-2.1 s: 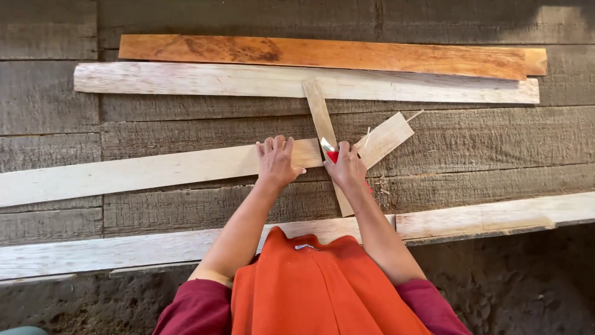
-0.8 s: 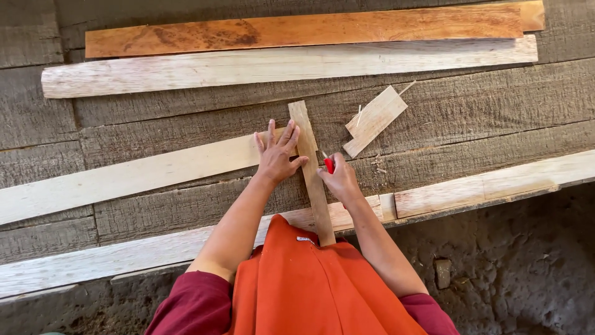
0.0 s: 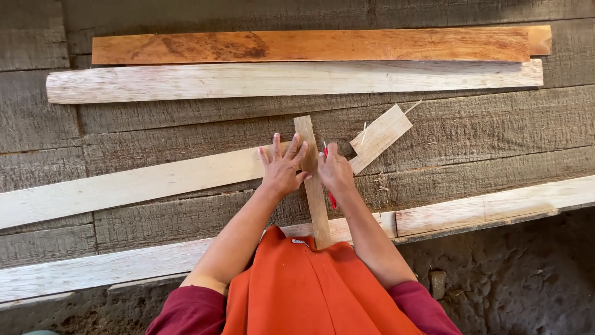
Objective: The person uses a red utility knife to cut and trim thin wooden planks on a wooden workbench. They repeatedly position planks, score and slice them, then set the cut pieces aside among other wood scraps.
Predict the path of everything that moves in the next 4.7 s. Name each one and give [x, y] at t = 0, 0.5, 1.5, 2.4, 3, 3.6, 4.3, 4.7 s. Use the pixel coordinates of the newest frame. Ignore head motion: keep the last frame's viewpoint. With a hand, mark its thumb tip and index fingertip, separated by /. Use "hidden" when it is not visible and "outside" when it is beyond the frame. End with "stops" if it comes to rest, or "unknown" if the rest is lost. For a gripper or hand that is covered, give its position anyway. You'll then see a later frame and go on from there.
red utility knife: [329, 177] [326, 176] [330, 203] [328, 180] [332, 204] [327, 176] [334, 206] [331, 182]
right hand: [318, 157]/[325, 159] [312, 155]/[319, 156] [322, 189]/[325, 188] [311, 157]/[318, 158] [322, 189]/[323, 190] [314, 155]/[320, 156] [322, 185]/[325, 186] [318, 158]/[324, 159]

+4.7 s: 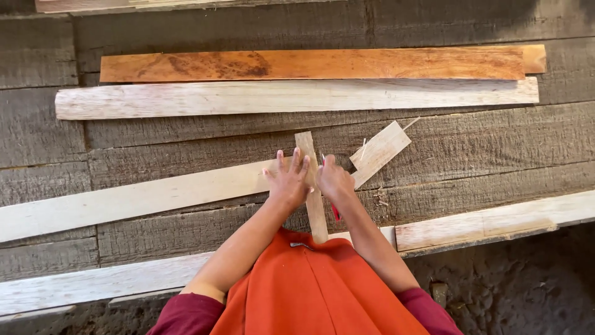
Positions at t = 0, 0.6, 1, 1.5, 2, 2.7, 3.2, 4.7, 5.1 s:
long smooth cream veneer plank: [149, 196] [149, 196] [149, 196] [149, 196] [149, 196] [149, 196] [149, 196] [143, 197] [137, 184]
red utility knife: [331, 193] [330, 192] [333, 213] [331, 188] [331, 205] [337, 219] [330, 194] hidden [345, 178]
left hand: [311, 191]/[307, 161] [311, 191]/[308, 160] [312, 190]/[307, 160] [311, 189]/[308, 159] [311, 189]/[307, 159] [312, 190]/[307, 160] [311, 190]/[307, 160] [291, 187]/[304, 152] [301, 186]/[299, 180]
right hand: [318, 169]/[324, 170] [312, 169]/[320, 170] [318, 195]/[323, 195] [320, 164]/[325, 165] [318, 183]/[322, 182] [325, 198]/[328, 198] [310, 171]/[317, 172] [323, 168]/[329, 157] [366, 138]/[367, 126]

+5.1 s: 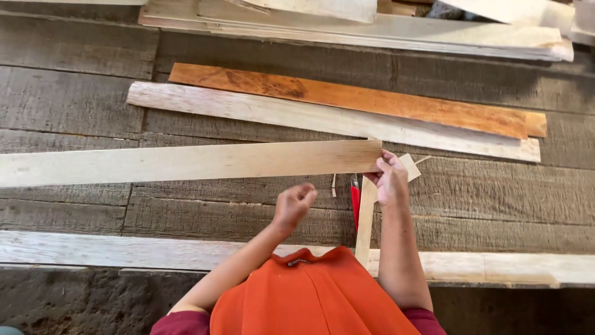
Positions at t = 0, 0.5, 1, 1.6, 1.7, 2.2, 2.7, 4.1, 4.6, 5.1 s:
long smooth cream veneer plank: [181, 162] [189, 82] [205, 44] [206, 41] [208, 44] [202, 43] [190, 44] [187, 48] [187, 46] [180, 43]
left hand: [316, 194]/[315, 190] [299, 112]/[300, 112] [293, 65]/[290, 73] [299, 71]/[289, 60] [296, 72]/[283, 61] [292, 67]/[277, 59] [284, 65]/[261, 57] [283, 64]/[260, 52] [288, 67]/[265, 54] [296, 81]/[287, 61]
right hand: [380, 162]/[382, 153] [398, 115]/[402, 112] [375, 78]/[382, 74] [363, 66]/[370, 66] [361, 65]/[370, 67] [354, 67]/[360, 68] [333, 72]/[341, 64] [314, 65]/[322, 54] [314, 68]/[321, 57] [324, 78]/[324, 74]

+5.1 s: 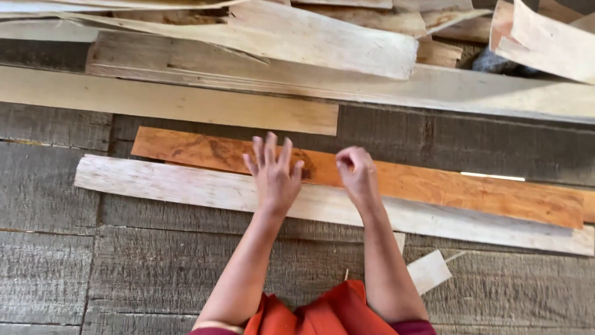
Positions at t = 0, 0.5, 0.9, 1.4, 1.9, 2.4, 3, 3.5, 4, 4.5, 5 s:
long whitish grained veneer plank: [324, 204] [332, 208] [334, 225] [320, 244] [333, 295] outside [444, 331] [434, 316] [415, 314] [456, 305] [532, 305]
short narrow wooden guide strip: [398, 248] [398, 248] [398, 248] [379, 287] [380, 301] [453, 286] [458, 298] outside outside outside outside
small notched veneer offcut: [423, 274] [423, 274] [423, 274] [423, 274] [423, 274] [423, 274] [423, 274] [475, 320] [501, 293] stops
left hand: [301, 165]/[289, 141] [311, 226]/[309, 188] [306, 213]/[310, 207] [270, 233]/[271, 230] [292, 276]/[294, 272] [355, 312]/[352, 308] [383, 314]/[378, 303] [380, 295]/[376, 288] [377, 288]/[375, 283] [426, 284]/[429, 274] [485, 292]/[497, 268]
right hand: [338, 163]/[338, 160] [341, 226]/[343, 193] [346, 221]/[349, 212] [346, 284]/[355, 284] [382, 294]/[385, 288] [423, 265]/[424, 247] [413, 283]/[408, 269] [364, 319]/[375, 301] [430, 275]/[445, 265] [397, 290]/[398, 281] [489, 289]/[479, 288]

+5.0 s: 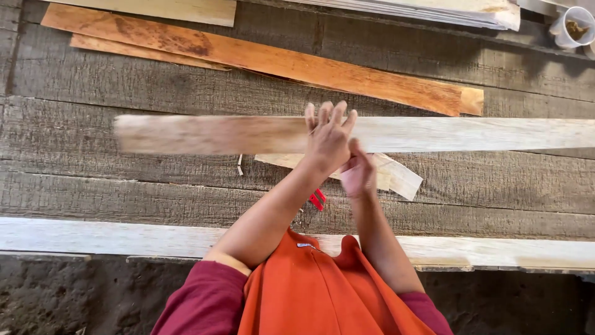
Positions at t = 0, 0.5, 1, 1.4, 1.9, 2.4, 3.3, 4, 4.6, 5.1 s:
long whitish grained veneer plank: [372, 134] [415, 137] [412, 131] [415, 127] [413, 121] [404, 112] [422, 128] [431, 166] [449, 169] [446, 167]
short narrow wooden guide strip: [321, 167] [321, 167] [321, 167] [340, 170] [328, 198] [336, 171] [396, 164] [303, 152] [312, 150] [304, 150]
red utility knife: [315, 196] [315, 196] [300, 178] [335, 178] [323, 168] [346, 170] [398, 174] [331, 155] [322, 180] [335, 180]
left hand: [346, 140]/[353, 115] [291, 154]/[295, 122] [292, 147]/[298, 110] [305, 149]/[300, 109] [312, 145]/[308, 104] [312, 141]/[310, 103] [317, 165]/[317, 129] [276, 165]/[272, 150] [295, 161]/[302, 148] [300, 182]/[303, 155]
right hand: [354, 142]/[346, 142] [378, 149]/[379, 150] [302, 190]/[309, 175] [321, 179]/[325, 166] [315, 172]/[317, 164] [329, 165]/[332, 159] [382, 168]/[389, 167] [315, 155]/[325, 150] [307, 184]/[315, 167] [321, 181]/[331, 171]

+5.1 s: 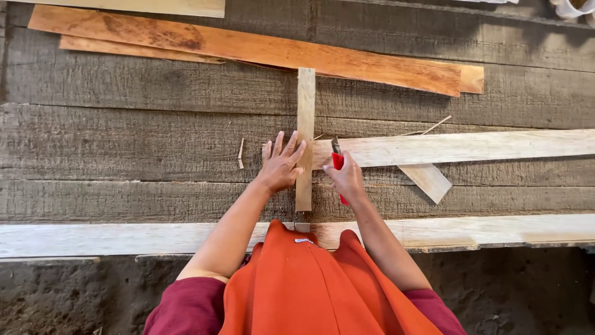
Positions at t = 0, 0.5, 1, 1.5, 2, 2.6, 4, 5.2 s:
red utility knife: [338, 167] [337, 177] [339, 185] [324, 180] [339, 177] [325, 176] [321, 198] [322, 179]
right hand: [324, 170]/[333, 158] [323, 166]/[330, 168] [333, 163]/[330, 165] [310, 185]/[315, 177] [325, 169]/[328, 169] [318, 159]/[319, 158] [317, 189]/[316, 184] [309, 161]/[313, 154]

